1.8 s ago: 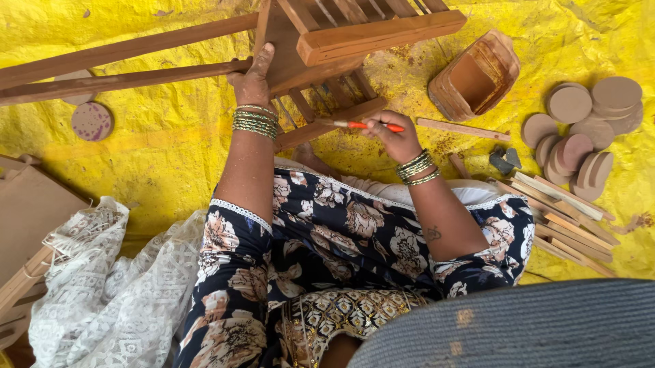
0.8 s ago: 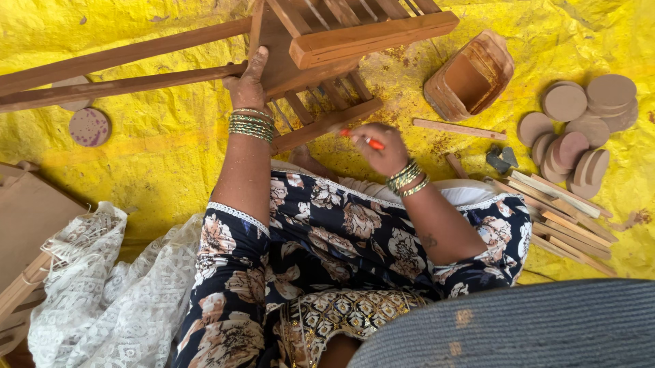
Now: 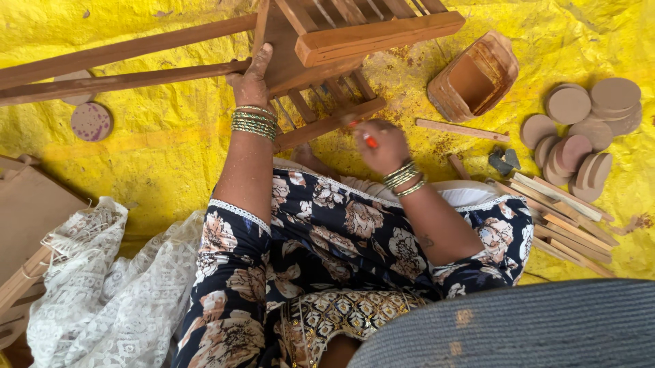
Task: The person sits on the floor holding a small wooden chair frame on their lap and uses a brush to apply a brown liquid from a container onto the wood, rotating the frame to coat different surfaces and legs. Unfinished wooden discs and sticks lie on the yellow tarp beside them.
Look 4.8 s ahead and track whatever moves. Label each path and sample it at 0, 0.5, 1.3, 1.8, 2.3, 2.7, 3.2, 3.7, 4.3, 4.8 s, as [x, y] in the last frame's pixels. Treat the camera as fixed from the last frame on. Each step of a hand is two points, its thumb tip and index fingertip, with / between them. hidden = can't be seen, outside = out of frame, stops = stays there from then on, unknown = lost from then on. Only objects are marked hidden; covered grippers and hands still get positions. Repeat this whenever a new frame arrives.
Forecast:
orange-handled paintbrush: [360, 131] [368, 128] [329, 158] [332, 157] [338, 144] [321, 117] [315, 101] [325, 100] [339, 83] [369, 72]
right hand: [354, 135]/[355, 131] [363, 130]/[363, 128] [335, 163]/[332, 159] [335, 162]/[334, 158] [335, 152]/[334, 145] [328, 113]/[324, 114] [331, 80]/[323, 93] [333, 82]/[327, 95] [344, 79]/[341, 80] [368, 68]/[369, 68]

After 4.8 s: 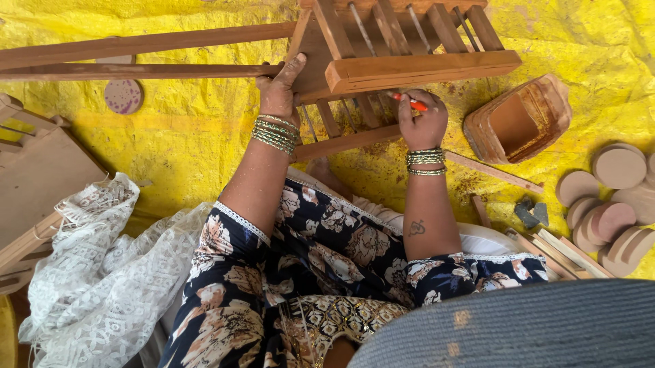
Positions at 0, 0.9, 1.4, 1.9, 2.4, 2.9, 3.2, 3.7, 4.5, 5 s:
orange-handled paintbrush: [403, 99] [376, 106] [383, 105] [390, 106] [422, 89] [464, 91] [356, 111] [448, 91] [445, 93] [356, 100]
left hand: [300, 58]/[275, 63] [301, 56]/[272, 63] [301, 56]/[273, 61] [301, 56]/[273, 62] [300, 56]/[267, 57] [295, 53]/[270, 58] [296, 52]/[269, 57] [297, 52]/[261, 69] [295, 52]/[263, 67] [269, 49]/[272, 49]
right hand: [403, 95]/[404, 95] [376, 105]/[377, 106] [388, 103]/[391, 103] [396, 107]/[390, 102] [421, 93]/[420, 86] [458, 90]/[466, 80] [351, 124]/[355, 108] [440, 95]/[443, 85] [435, 92]/[446, 77] [362, 120]/[359, 105]

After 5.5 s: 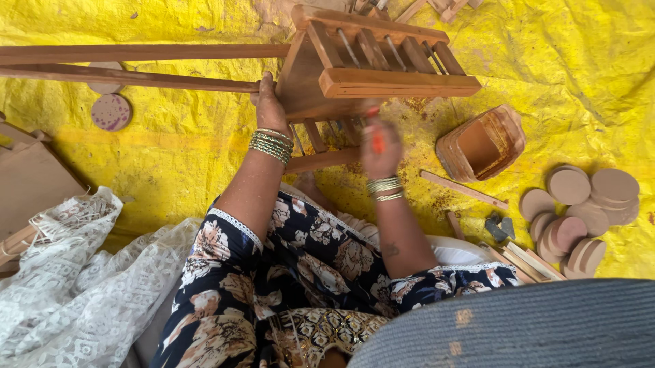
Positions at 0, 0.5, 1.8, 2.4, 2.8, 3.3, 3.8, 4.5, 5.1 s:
orange-handled paintbrush: [375, 123] [406, 124] [335, 143] [357, 161] [365, 162] [381, 160] [380, 166] [369, 164] [356, 176]
left hand: [265, 75]/[258, 85] [266, 76]/[262, 82] [273, 79]/[259, 95] [274, 80]/[260, 93] [281, 83]/[265, 93] stops
right hand: [368, 126]/[371, 119] [403, 124]/[400, 121] [338, 147]/[335, 144] [355, 173]/[354, 168] [368, 173]/[369, 159] [380, 165]/[385, 158] [379, 165]/[387, 168] [377, 167]/[376, 169] [364, 175]/[366, 178]

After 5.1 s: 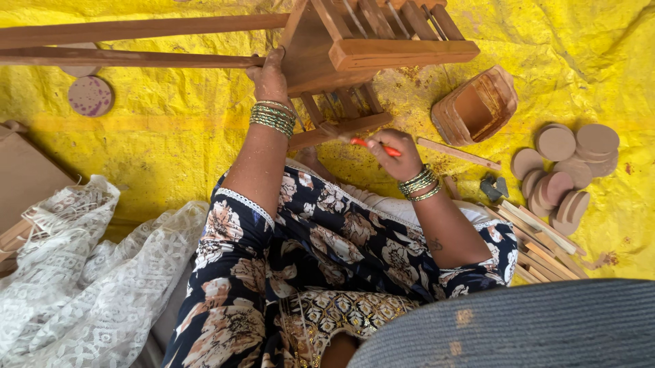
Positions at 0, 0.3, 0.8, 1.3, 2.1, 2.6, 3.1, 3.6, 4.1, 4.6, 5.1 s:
orange-handled paintbrush: [363, 143] [399, 132] [411, 128] [417, 127] [386, 140] [405, 137] [393, 133] [380, 134] [365, 140] [384, 135] [376, 140]
right hand: [371, 141]/[373, 144] [396, 129]/[399, 133] [409, 127]/[411, 128] [418, 126]/[419, 122] [384, 138]/[384, 132] [399, 132]/[397, 128] [398, 135]/[392, 129] [390, 133]/[384, 132] [378, 140]/[371, 136] [391, 135]/[386, 132] [379, 145]/[374, 140]

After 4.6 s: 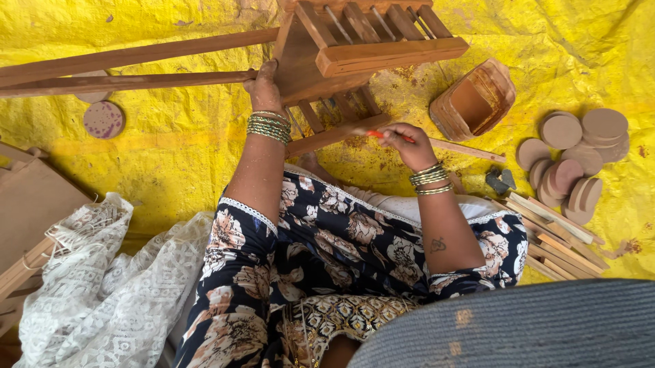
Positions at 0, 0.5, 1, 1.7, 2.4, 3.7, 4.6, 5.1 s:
wooden chair-like frame with long poles: [306, 64] [306, 65] [310, 57] [338, 50] [327, 59] [330, 76] [347, 81] [345, 76]
orange-handled paintbrush: [381, 135] [372, 140] [382, 135] [381, 126] [411, 99] [452, 88] [412, 167] [422, 172]
left hand: [272, 60]/[258, 69] [275, 59]/[258, 69] [286, 54]/[251, 65] [304, 72]/[290, 66] [324, 78]/[301, 31] [351, 120]/[329, 66] [374, 115]/[338, 61] [371, 115]/[332, 66]
right hand: [387, 135]/[383, 132] [375, 145]/[371, 141] [384, 141]/[382, 134] [384, 135]/[384, 126] [418, 120]/[420, 105] [456, 121]/[462, 100] [414, 177]/[412, 169] [430, 187]/[426, 174]

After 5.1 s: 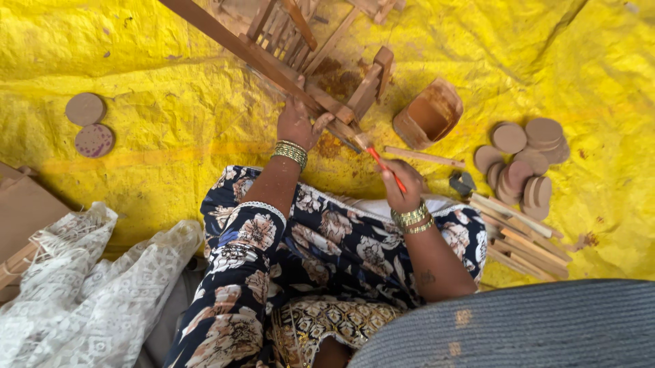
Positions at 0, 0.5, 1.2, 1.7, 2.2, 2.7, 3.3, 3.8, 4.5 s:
orange-handled paintbrush: [377, 157] [380, 149] [382, 161] [383, 154] [382, 144] [382, 152] [441, 126] [460, 123] [448, 130]
right hand: [384, 169]/[381, 159] [387, 162]/[384, 154] [391, 169]/[385, 160] [389, 157]/[386, 153] [402, 148]/[394, 147] [398, 151]/[391, 153] [446, 124]/[450, 126] [468, 118]/[468, 125] [462, 120]/[457, 126]

